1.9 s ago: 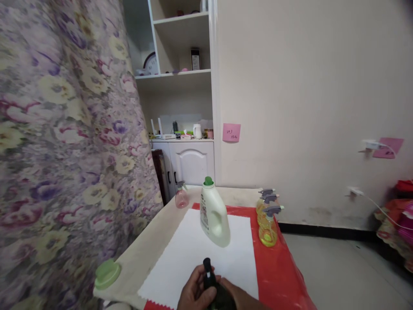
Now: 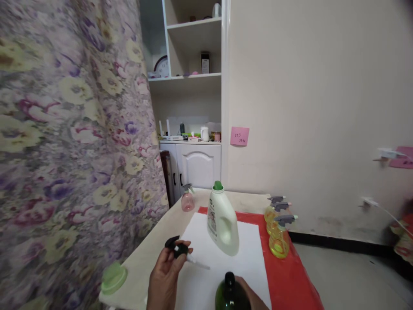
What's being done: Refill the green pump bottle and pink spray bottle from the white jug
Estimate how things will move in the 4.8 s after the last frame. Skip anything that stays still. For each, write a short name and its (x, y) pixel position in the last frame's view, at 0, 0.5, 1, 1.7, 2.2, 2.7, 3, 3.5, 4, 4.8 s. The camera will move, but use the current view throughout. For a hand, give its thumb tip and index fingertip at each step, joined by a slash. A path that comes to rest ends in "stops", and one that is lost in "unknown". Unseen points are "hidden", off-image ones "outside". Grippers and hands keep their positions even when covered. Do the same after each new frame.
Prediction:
dark green pump bottle: (232, 297) hidden hidden (202, 271) (202, 269) (201, 267) (201, 267) (202, 262) (203, 260) (204, 255)
black pump head with tube: (180, 250) (179, 235) (179, 242) (179, 243) (174, 244) stops
left hand: (184, 252)/(181, 242) (180, 239)/(182, 235) (174, 251)/(181, 246) (170, 252)/(182, 239) (191, 274)/(197, 244) (193, 283)/(202, 246) (193, 284)/(204, 247) (196, 278)/(203, 244) (200, 273)/(204, 242) (202, 264)/(209, 242)

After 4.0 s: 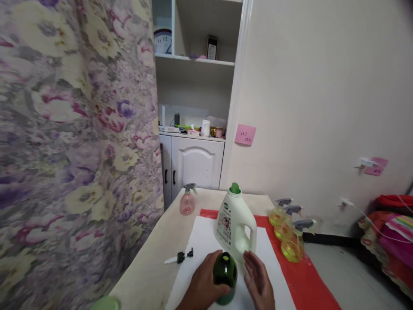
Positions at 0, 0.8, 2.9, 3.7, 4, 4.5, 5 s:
dark green pump bottle: (225, 276) (226, 269) (224, 286) stops
white jug with green spout: (236, 225) (236, 227) hidden (277, 273) (277, 271) (277, 269) (279, 267)
left hand: (224, 293)/(222, 253) (226, 281)/(228, 252) (230, 275)/(235, 261) (231, 274)/(236, 262) stops
right hand: (248, 273)/(249, 253) (247, 228)/(248, 230) unknown

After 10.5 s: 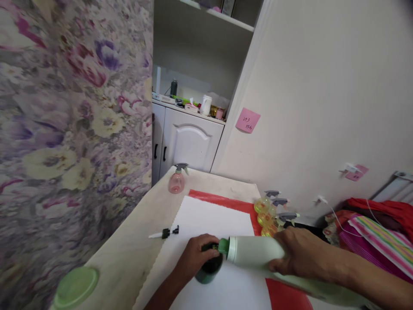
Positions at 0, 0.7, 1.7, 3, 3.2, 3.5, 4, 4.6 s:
white jug with green spout: (265, 256) (265, 256) (265, 255) (265, 255) (265, 255) (265, 255) (266, 255) (265, 265)
right hand: (273, 266)/(282, 258) (273, 267)/(282, 259) (273, 266)/(280, 257) (273, 266)/(281, 257) (273, 267)/(282, 259) (273, 265)/(281, 257) (272, 264)/(280, 257) (275, 275)/(280, 273)

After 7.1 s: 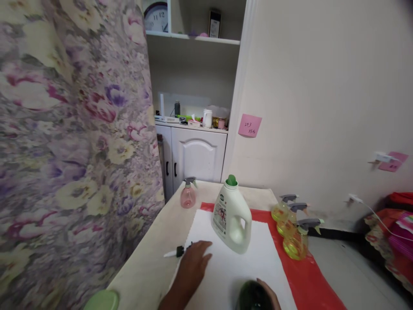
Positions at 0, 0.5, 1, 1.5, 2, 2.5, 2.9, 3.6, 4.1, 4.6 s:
dark green pump bottle: hidden hidden (252, 302) (250, 304) (252, 304) (253, 303) (254, 304) outside outside outside
black pump head with tube: (179, 251) (186, 251) (196, 249) (261, 272) (287, 292) (280, 296) (279, 293) (299, 309) outside outside
left hand: (208, 257)/(211, 246) (175, 258)/(184, 247) (190, 255)/(192, 244) (251, 271)/(234, 252) (274, 291)/(262, 271) (270, 300)/(263, 278) (269, 299)/(259, 276) (283, 307)/(271, 281) outside/(270, 282) outside/(270, 290)

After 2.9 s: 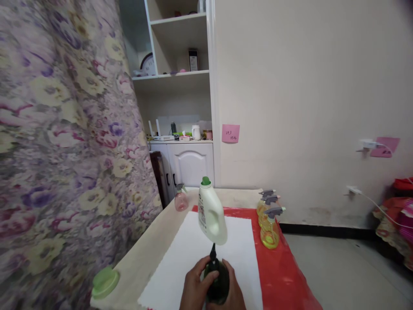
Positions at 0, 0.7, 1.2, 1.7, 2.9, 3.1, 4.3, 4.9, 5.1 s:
dark green pump bottle: (217, 282) (218, 297) (219, 301) (219, 302) (219, 303) (220, 302) (221, 302) (224, 303) (223, 305)
black pump head with tube: (214, 260) (211, 261) (213, 265) (211, 267) (210, 269) (210, 267) (211, 268) (213, 267) (215, 268)
left hand: (216, 271)/(215, 256) (215, 269)/(217, 256) (213, 272)/(217, 257) (216, 274)/(216, 263) (215, 276)/(214, 262) (213, 275)/(212, 258) (217, 275)/(217, 264) (220, 277)/(221, 268) (217, 278)/(219, 264)
right hand: (216, 309)/(223, 261) outside/(217, 268) outside/(215, 276) outside/(215, 276) outside/(215, 279) outside/(216, 278) outside/(216, 273) outside/(218, 270) outside/(216, 272)

